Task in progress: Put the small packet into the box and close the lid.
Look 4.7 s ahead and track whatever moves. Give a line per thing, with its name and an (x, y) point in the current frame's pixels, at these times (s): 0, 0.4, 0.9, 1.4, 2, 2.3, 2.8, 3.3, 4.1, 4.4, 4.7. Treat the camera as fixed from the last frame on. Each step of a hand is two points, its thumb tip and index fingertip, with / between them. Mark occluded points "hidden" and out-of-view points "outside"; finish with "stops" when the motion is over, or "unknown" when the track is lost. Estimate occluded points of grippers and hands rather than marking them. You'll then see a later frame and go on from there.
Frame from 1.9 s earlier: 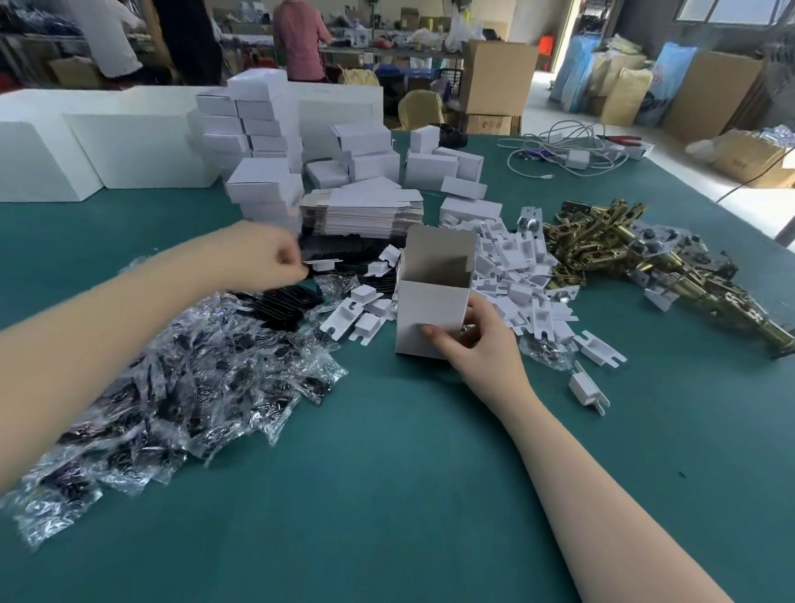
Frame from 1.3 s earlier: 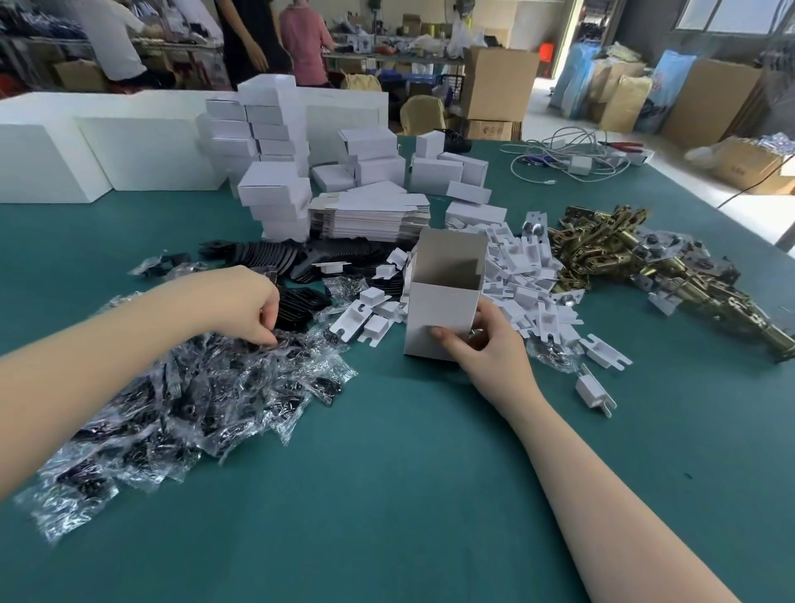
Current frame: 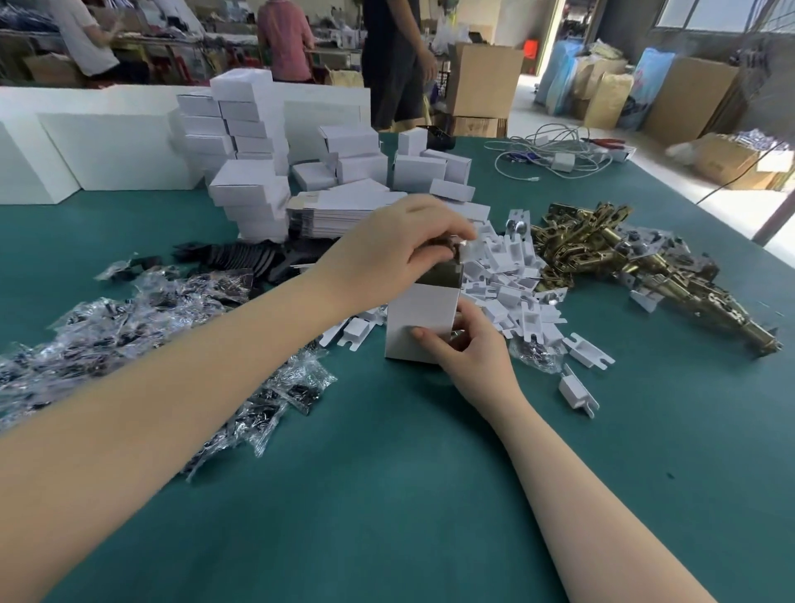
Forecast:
small clear plastic packet: (452, 245) (437, 266) (434, 276) (433, 261) (439, 261) (438, 268) (440, 275) hidden hidden hidden hidden
left hand: (440, 246)/(465, 233) (420, 269)/(438, 256) (424, 266)/(444, 259) (410, 240)/(449, 204) (408, 245)/(437, 238) (404, 249)/(457, 244) (433, 258)/(437, 258) (394, 270)/(415, 231) (400, 278)/(389, 238) (410, 299)/(415, 283) (408, 289)/(414, 269)
right hand: (415, 326)/(430, 300) (416, 324)/(431, 302) (417, 325)/(432, 299) (417, 325)/(431, 300) (415, 324)/(431, 302) (417, 323)/(432, 300) (417, 325)/(431, 301) (415, 326)/(432, 297) (454, 279)/(462, 242) (439, 299)/(442, 288) (443, 290)/(443, 282)

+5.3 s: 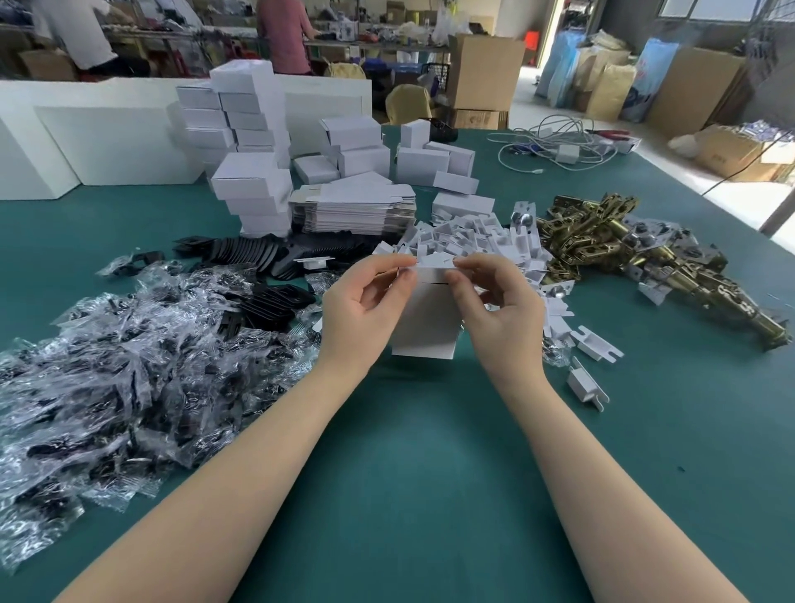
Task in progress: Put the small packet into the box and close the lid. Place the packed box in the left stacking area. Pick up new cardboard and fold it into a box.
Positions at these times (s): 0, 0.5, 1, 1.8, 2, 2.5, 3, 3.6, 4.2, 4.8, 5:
white cardboard box: (427, 312) (427, 312) (428, 311) (427, 295) (392, 250) (251, 147) (249, 150) stops
white cardboard box: hidden hidden hidden (361, 186) (361, 186) (361, 186) (361, 186) (361, 186) (438, 266) (428, 245) (399, 260)
left hand: (408, 277)/(413, 262) (408, 273)/(414, 258) (416, 284)/(415, 268) (425, 317)/(406, 282) (384, 267)/(372, 247) (233, 139)/(219, 137) (281, 130)/(268, 103) (330, 147)/(332, 160) (410, 305)/(425, 270) (451, 295)/(428, 263) (432, 298)/(439, 292)
right hand: (451, 272)/(456, 261) (451, 271)/(457, 265) (442, 292)/(452, 272) (448, 310)/(442, 295) (468, 299)/(448, 292) (455, 301)/(438, 306) (446, 312)/(438, 314) (449, 316)/(441, 315) (479, 301)/(463, 291) (451, 314)/(455, 283) (430, 314)/(418, 300)

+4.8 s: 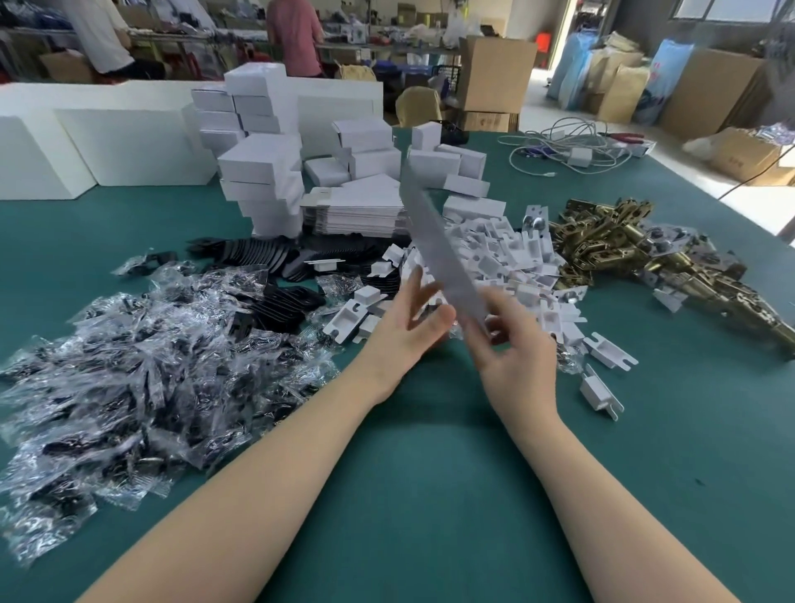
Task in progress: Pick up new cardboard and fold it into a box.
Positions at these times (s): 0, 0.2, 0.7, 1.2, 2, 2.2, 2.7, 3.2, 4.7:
white cardboard box: (440, 249) (410, 263) (449, 267) (454, 272) (448, 288) (469, 286) (432, 283) (447, 291) (450, 284)
left hand: (463, 300)/(440, 267) (443, 303)/(450, 296) (426, 311)/(428, 279) (435, 311)/(442, 281) (418, 329)/(421, 255) (452, 334)/(452, 270) (401, 276)/(426, 284) (430, 292)/(426, 293) (441, 318)/(433, 272)
right hand: (462, 318)/(466, 287) (441, 318)/(429, 304) (464, 321)/(490, 282) (453, 322)/(480, 284) (488, 321)/(483, 291) (509, 321)/(503, 284) (463, 333)/(453, 290) (475, 274)/(468, 308) (467, 328)/(478, 277)

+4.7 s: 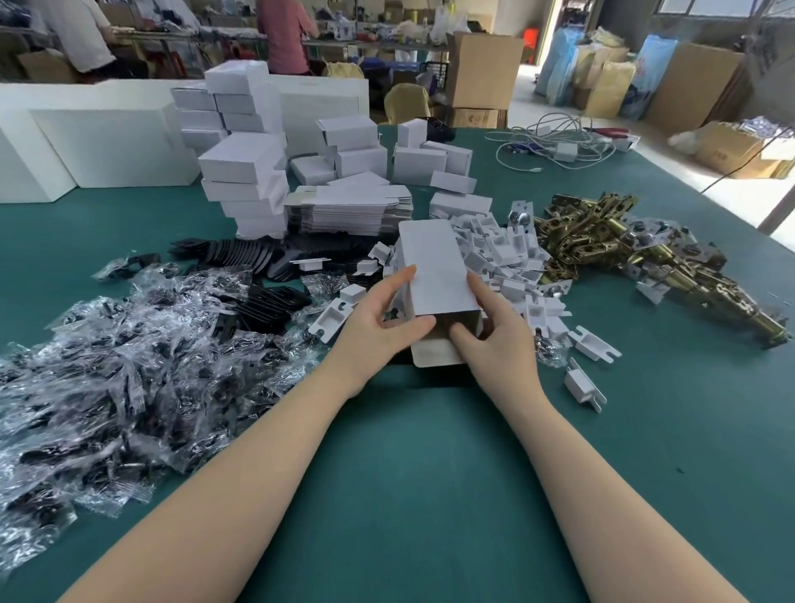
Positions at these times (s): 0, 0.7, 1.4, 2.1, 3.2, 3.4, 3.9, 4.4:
white cardboard box: (436, 281) (443, 288) (428, 283) (435, 278) (432, 267) (443, 259) (439, 312) (435, 315)
left hand: (427, 315)/(418, 269) (419, 305)/(422, 271) (411, 300)/(410, 288) (419, 293)/(428, 292) (432, 315)/(432, 281) (471, 345)/(429, 262) (445, 342)/(421, 272) (451, 345)/(418, 277)
right hand: (454, 324)/(463, 273) (475, 314)/(464, 284) (459, 306)/(462, 296) (454, 309)/(465, 291) (455, 301)/(482, 290) (475, 293)/(493, 279) (477, 282)/(470, 257) (469, 281)/(468, 265)

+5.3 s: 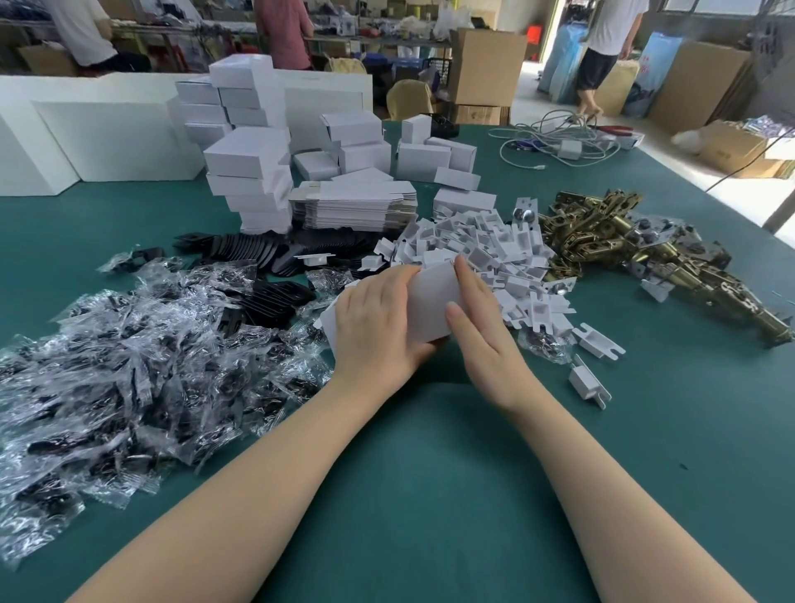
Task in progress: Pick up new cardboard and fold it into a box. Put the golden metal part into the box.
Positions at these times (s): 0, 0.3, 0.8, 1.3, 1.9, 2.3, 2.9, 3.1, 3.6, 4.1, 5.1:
white cardboard box: (429, 303) (422, 297) (432, 295) (465, 263) (448, 290) (445, 291) stops
golden metal latch: hidden hidden hidden hidden hidden hidden (593, 242) (629, 225) (505, 157) (439, 244) hidden
left hand: (427, 343)/(407, 272) (439, 331)/(396, 263) (447, 312)/(417, 252) (420, 287)/(391, 244) (424, 298)/(417, 269) (424, 296)/(416, 269) (422, 295)/(418, 265) (424, 293)/(421, 263) (422, 300)/(418, 273) stops
right hand: (447, 307)/(456, 258) (439, 333)/(445, 265) (465, 332)/(457, 292) (454, 304)/(471, 268) (535, 243)/(548, 200) (612, 253)/(594, 247) (603, 245)/(607, 244) (632, 221)/(638, 218) (523, 131)/(531, 126) (439, 245)/(444, 240) (522, 285)/(523, 268)

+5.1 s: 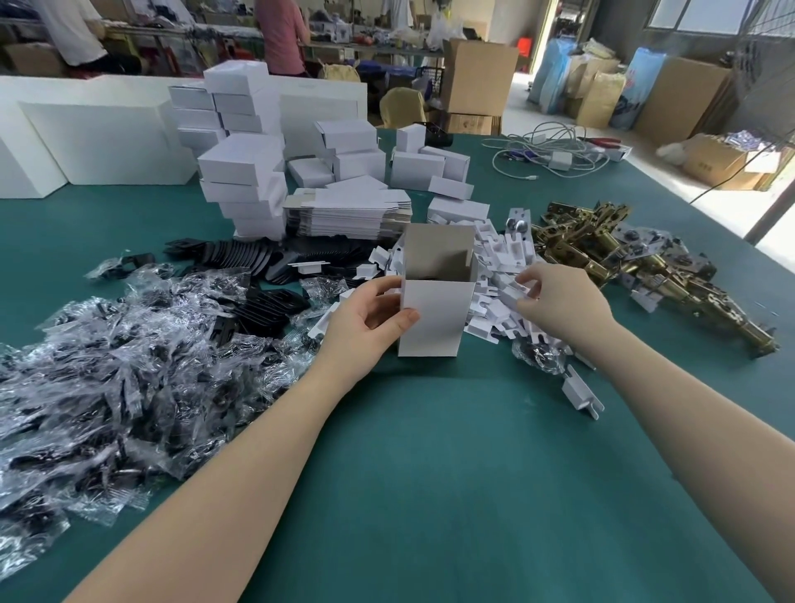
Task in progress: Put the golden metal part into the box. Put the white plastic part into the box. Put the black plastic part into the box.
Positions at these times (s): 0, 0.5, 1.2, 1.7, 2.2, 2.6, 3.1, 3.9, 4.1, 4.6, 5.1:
white plastic part: (514, 295) (507, 288) (463, 256) hidden hidden hidden hidden hidden hidden hidden hidden
black plastic part: hidden hidden hidden hidden hidden hidden hidden (297, 297) (296, 294) (267, 274) (269, 281)
left hand: (414, 311)/(408, 280) (412, 310)/(408, 280) (413, 309)/(406, 281) (414, 313)/(409, 283) (347, 213)/(337, 180) (281, 283)/(278, 265) (252, 271)/(252, 264) (286, 304)/(294, 293) (299, 304)/(300, 293) (282, 297)/(271, 288) (291, 302)/(265, 293)
right hand: (516, 294)/(516, 278) (517, 284)/(516, 278) (487, 222)/(467, 238) (470, 247)/(481, 228) (433, 312)/(443, 300) (436, 307)/(445, 295) stops

